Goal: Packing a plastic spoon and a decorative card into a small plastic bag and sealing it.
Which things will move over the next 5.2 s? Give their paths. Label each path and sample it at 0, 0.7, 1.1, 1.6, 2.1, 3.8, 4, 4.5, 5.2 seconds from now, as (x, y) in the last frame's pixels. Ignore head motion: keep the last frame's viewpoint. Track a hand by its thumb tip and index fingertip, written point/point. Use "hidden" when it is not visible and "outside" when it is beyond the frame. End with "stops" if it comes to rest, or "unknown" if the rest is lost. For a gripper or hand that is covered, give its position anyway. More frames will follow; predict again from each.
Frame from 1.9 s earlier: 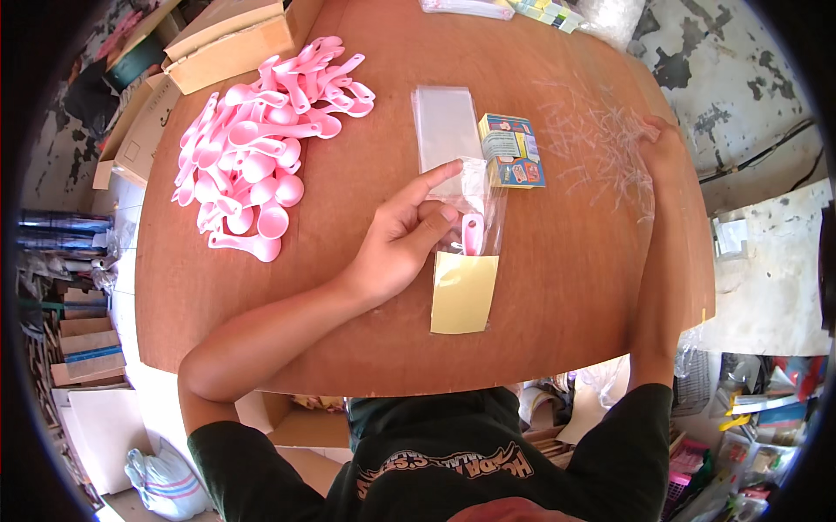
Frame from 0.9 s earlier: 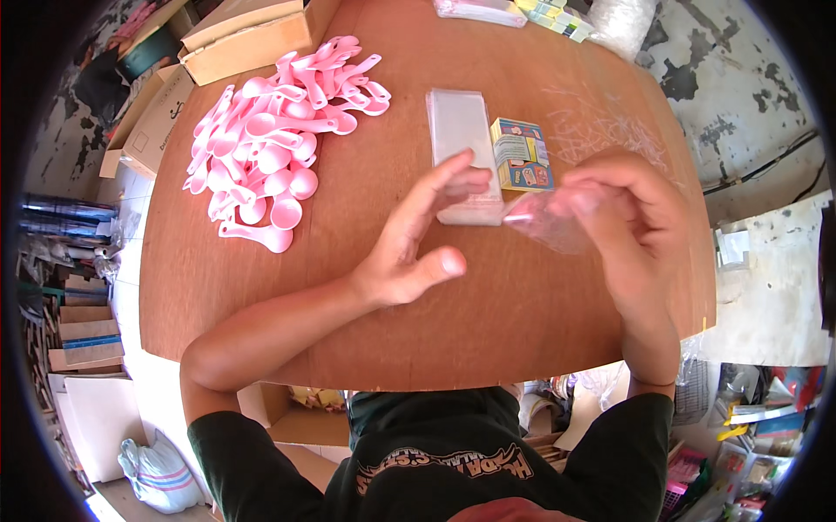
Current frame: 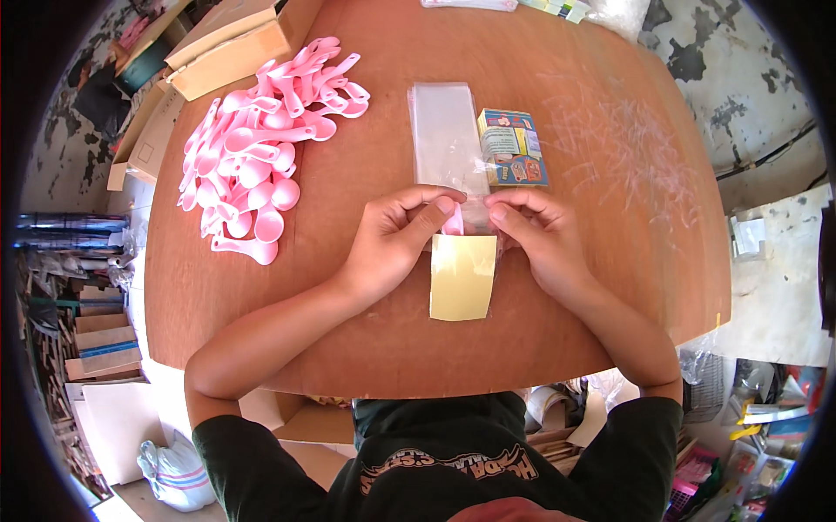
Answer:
clear bag packed with yellow-backed card and pink spoon: (464, 258) (466, 262) (469, 264) (464, 260) (301, 451) hidden hidden hidden hidden
clear plastic bag: (445, 141) (445, 141) (445, 141) (445, 141) (445, 141) (414, 188) (407, 188) (385, 168) (383, 164)
blue illustrated card with yellow back: (513, 149) (513, 149) (513, 149) (513, 149) (513, 149) (513, 149) (508, 147) (503, 175) (498, 174)
left hand: (445, 203)/(465, 201) (433, 216)/(457, 215) (433, 219)/(454, 221) (455, 238)/(455, 212) (328, 458)/(350, 454) (439, 205)/(450, 185) (430, 198)/(441, 179) (410, 175)/(419, 157) (399, 160)/(407, 142)
right hand: (498, 208)/(487, 205) (509, 221)/(495, 220) (512, 222)/(501, 222) (500, 230)/(502, 196) (492, 234)/(487, 212) (530, 186)/(531, 165) (539, 187)/(540, 176) (542, 191)/(535, 183) (520, 204)/(510, 199)

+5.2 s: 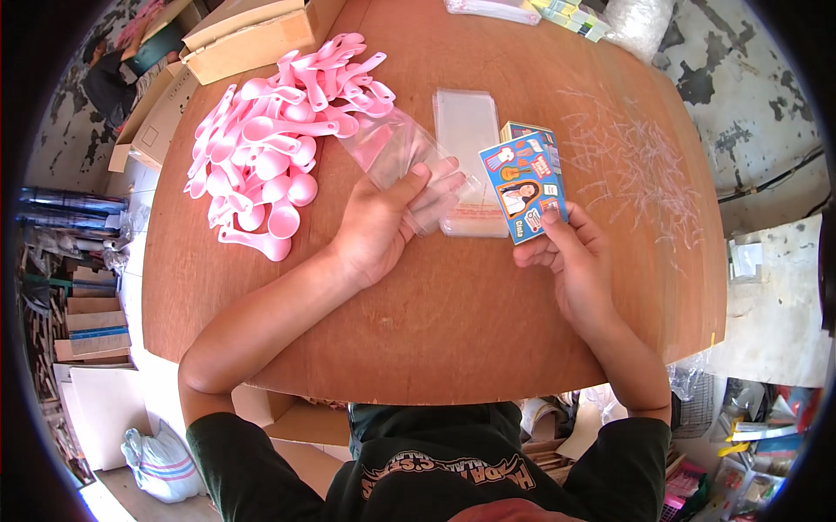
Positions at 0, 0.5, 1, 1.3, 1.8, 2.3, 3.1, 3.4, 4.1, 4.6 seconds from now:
clear plastic bag: (406, 167) (441, 169) (461, 178) (460, 198) (473, 201) (483, 184) (389, 172) (387, 172) (385, 179) (416, 199)
blue illustrated card with yellow back: (524, 188) (506, 188) (534, 170) (506, 201) (536, 178) (535, 191) (516, 197) (491, 219) (485, 222) (467, 237)
left hand: (426, 165)/(431, 148) (442, 176)/(433, 161) (457, 199)/(439, 167) (452, 172)/(474, 185) (438, 182)/(469, 222) (430, 171)/(480, 176) (426, 165)/(426, 148) (421, 164)/(416, 147) (421, 166)/(421, 151) (469, 214)/(469, 181)
right hand: (541, 219)/(529, 212) (534, 211)/(518, 214) (557, 198)/(542, 201) (543, 220)/(524, 226) (560, 212)/(538, 206) (564, 222)/(534, 216) (541, 218)/(528, 226) (521, 235)/(510, 239) (510, 246)/(501, 245) (495, 256)/(488, 253)

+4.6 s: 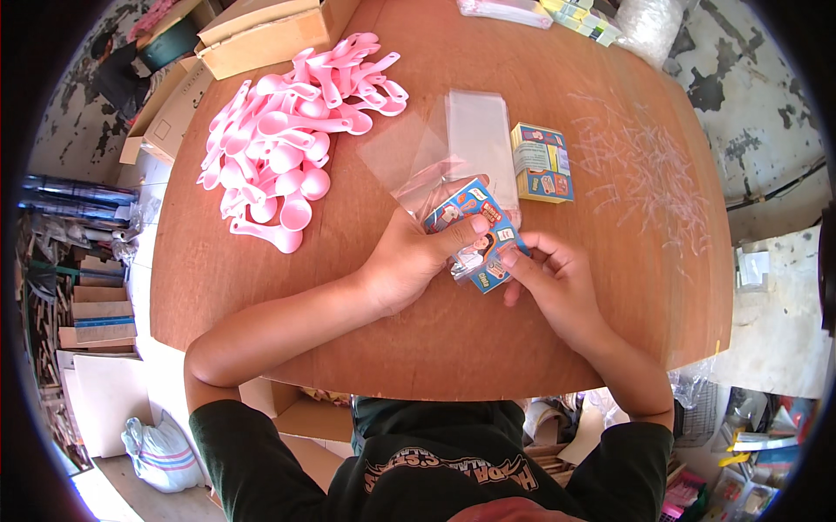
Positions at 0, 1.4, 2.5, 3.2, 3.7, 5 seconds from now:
clear plastic bag: (428, 196) (452, 216) (470, 244) (476, 245) (484, 254) (450, 243)
blue illustrated card with yellow back: (477, 235) (462, 221) (461, 233) (461, 236) (459, 233) (442, 202)
left hand: (480, 211)/(481, 180) (498, 256)/(512, 248) (465, 212)/(490, 196) (486, 242)/(513, 226) (486, 239)/(510, 213) (459, 191)/(482, 176)
right hand: (504, 255)/(497, 252) (509, 261)/(507, 252) (498, 268)/(484, 263) (504, 262)/(487, 262) (501, 264)/(494, 269) (409, 79)/(400, 70)

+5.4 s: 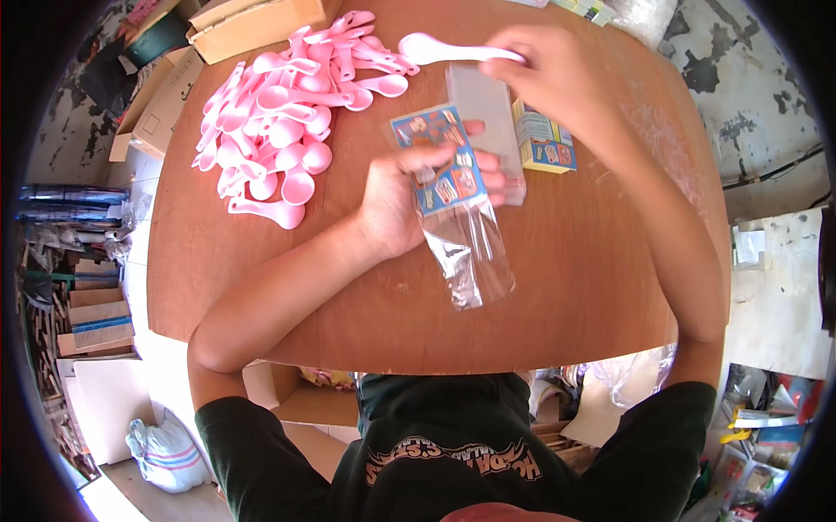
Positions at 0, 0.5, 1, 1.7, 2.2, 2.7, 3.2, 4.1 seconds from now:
clear plastic bag: (452, 205) (430, 185) (445, 185) (450, 186) (450, 186) (469, 195) (573, 259) (498, 262)
blue illustrated card with yellow back: (439, 159) (409, 150) (422, 156) (422, 155) (421, 156) (446, 169) (536, 301) (472, 308)
pink plastic spoon: (457, 52) (537, 268) (485, 223) (485, 226) (489, 227) (497, 204) (545, 282) (498, 242)
left hand: (448, 141)/(478, 132) (412, 129)/(434, 115) (422, 119)/(453, 126) (404, 115)/(451, 125) (396, 115)/(449, 127) (429, 129)/(482, 142) (467, 190)/(524, 172) (505, 247)/(518, 189)
right hand: (489, 67)/(491, 59) (584, 287)/(566, 282) (529, 265)/(529, 220) (536, 262)/(541, 201) (543, 265)/(541, 210) (563, 244)/(544, 223) (612, 195)/(618, 192) (539, 199)/(543, 193)

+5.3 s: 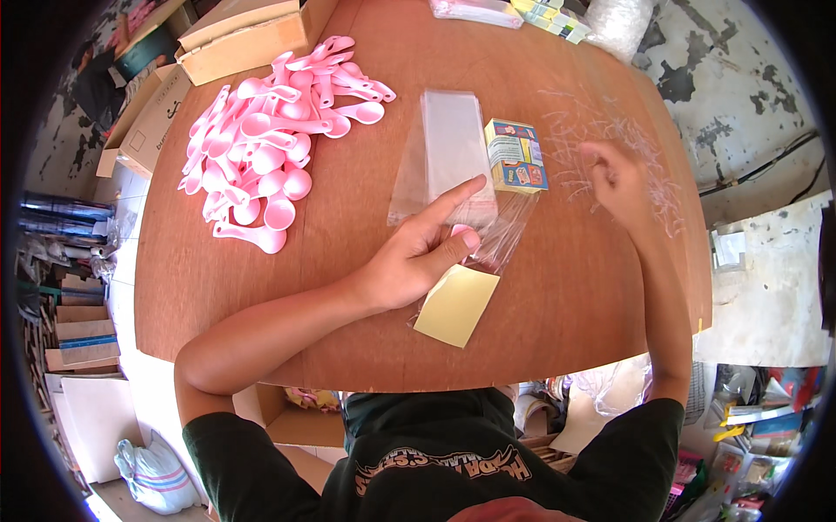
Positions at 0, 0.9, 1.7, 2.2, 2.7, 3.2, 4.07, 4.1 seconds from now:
clear plastic bag: (479, 264) (481, 222) (488, 262) (491, 268) (488, 266) (358, 430) hidden hidden
blue illustrated card with yellow back: (457, 305) hidden (485, 286) (488, 285) (488, 283) (338, 422) hidden hidden
pink plastic spoon: (464, 240) (478, 226) (470, 233) (471, 241) (468, 234) (404, 449) hidden hidden
left hand: (477, 240)/(483, 186) (486, 266)/(480, 173) (461, 212)/(478, 206) (452, 225)/(474, 226) (472, 246)/(477, 224) (398, 453)/(413, 454) (468, 405)/(479, 389) (466, 393)/(477, 375)
right hand: (595, 168)/(587, 156) (526, 223)/(527, 218) (524, 220)/(513, 207) (530, 234)/(514, 233) (512, 247)/(515, 231) (524, 234)/(521, 199) (482, 258)/(458, 234) (486, 256)/(460, 230)

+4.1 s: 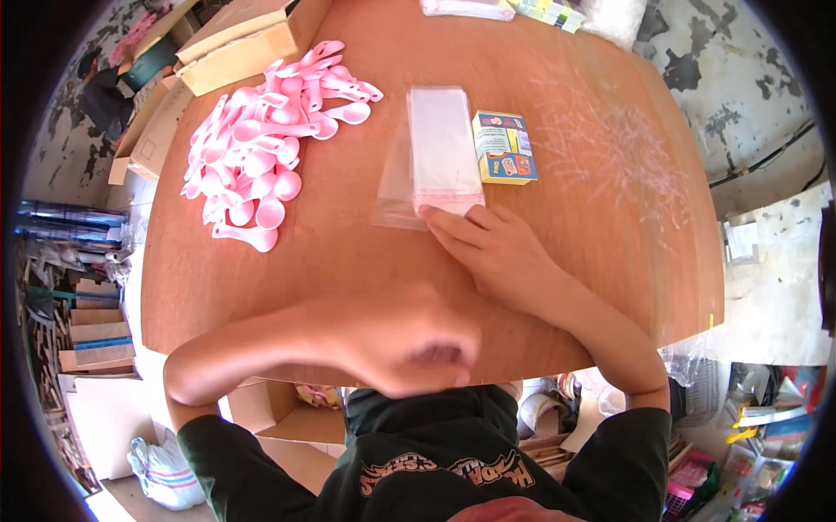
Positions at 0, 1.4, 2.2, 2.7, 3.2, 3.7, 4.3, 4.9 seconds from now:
clear plastic bag: (400, 170) (407, 195) (388, 184) (366, 171) (388, 182) (397, 191) (421, 214) (400, 197)
blue illustrated card with yellow back: (506, 147) (500, 147) (494, 178) (465, 209) (438, 233) (436, 233) (423, 205) (420, 201)
left hand: (446, 391)/(458, 372) (417, 195)/(430, 168) (398, 177)/(423, 175) (392, 165)/(393, 153) (389, 161)/(393, 140) (403, 172)/(419, 153) (426, 205)/(444, 188) (447, 227)/(471, 210)
right hand: (472, 251)/(443, 225) (518, 184)/(518, 168) (540, 177)/(531, 172) (487, 230)/(486, 220) (455, 257)/(449, 246) (452, 261)/(446, 254) (464, 242)/(456, 234) (461, 238)/(457, 228)

